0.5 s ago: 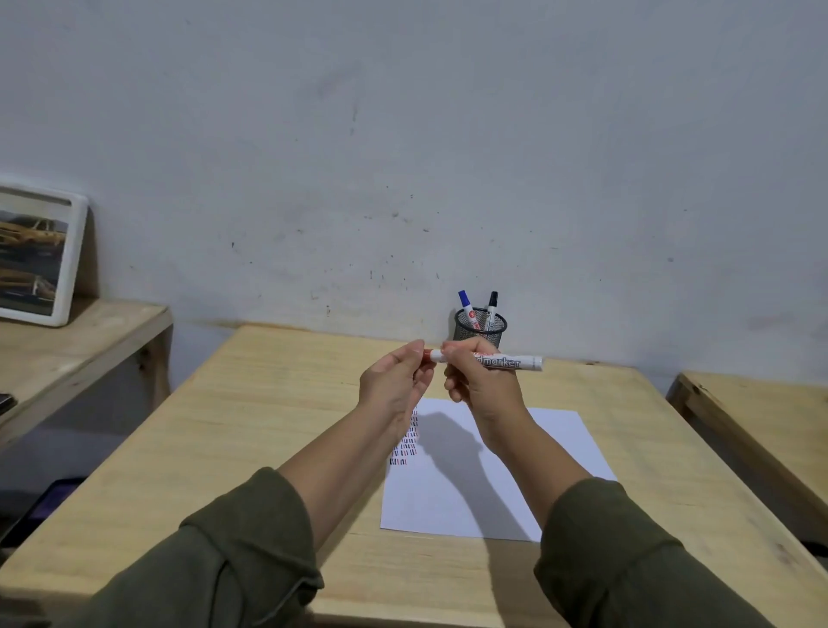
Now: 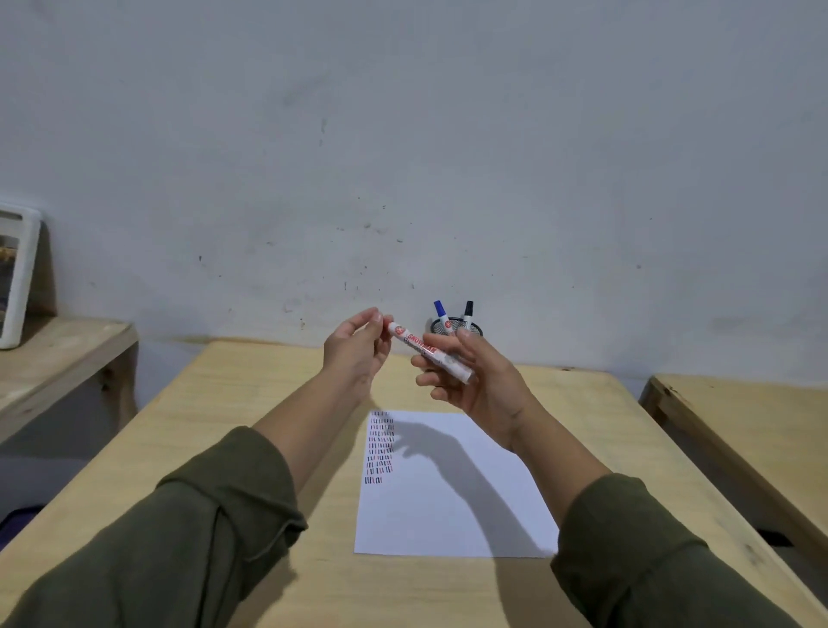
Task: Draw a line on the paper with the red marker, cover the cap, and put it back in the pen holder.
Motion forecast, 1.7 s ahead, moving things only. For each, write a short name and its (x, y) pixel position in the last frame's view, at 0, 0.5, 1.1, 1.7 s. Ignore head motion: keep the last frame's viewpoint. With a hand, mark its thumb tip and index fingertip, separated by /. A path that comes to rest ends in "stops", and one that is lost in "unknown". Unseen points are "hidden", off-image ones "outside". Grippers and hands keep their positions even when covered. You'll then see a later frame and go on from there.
red marker with white barrel: (427, 351) (468, 305) (451, 329) (448, 341)
left hand: (380, 317)/(379, 309) (444, 309)/(436, 300) (446, 333)/(437, 315) (446, 334)/(434, 316)
right hand: (448, 331)/(420, 340) (465, 305)/(488, 257) (449, 327)/(440, 282) (445, 333)/(436, 302)

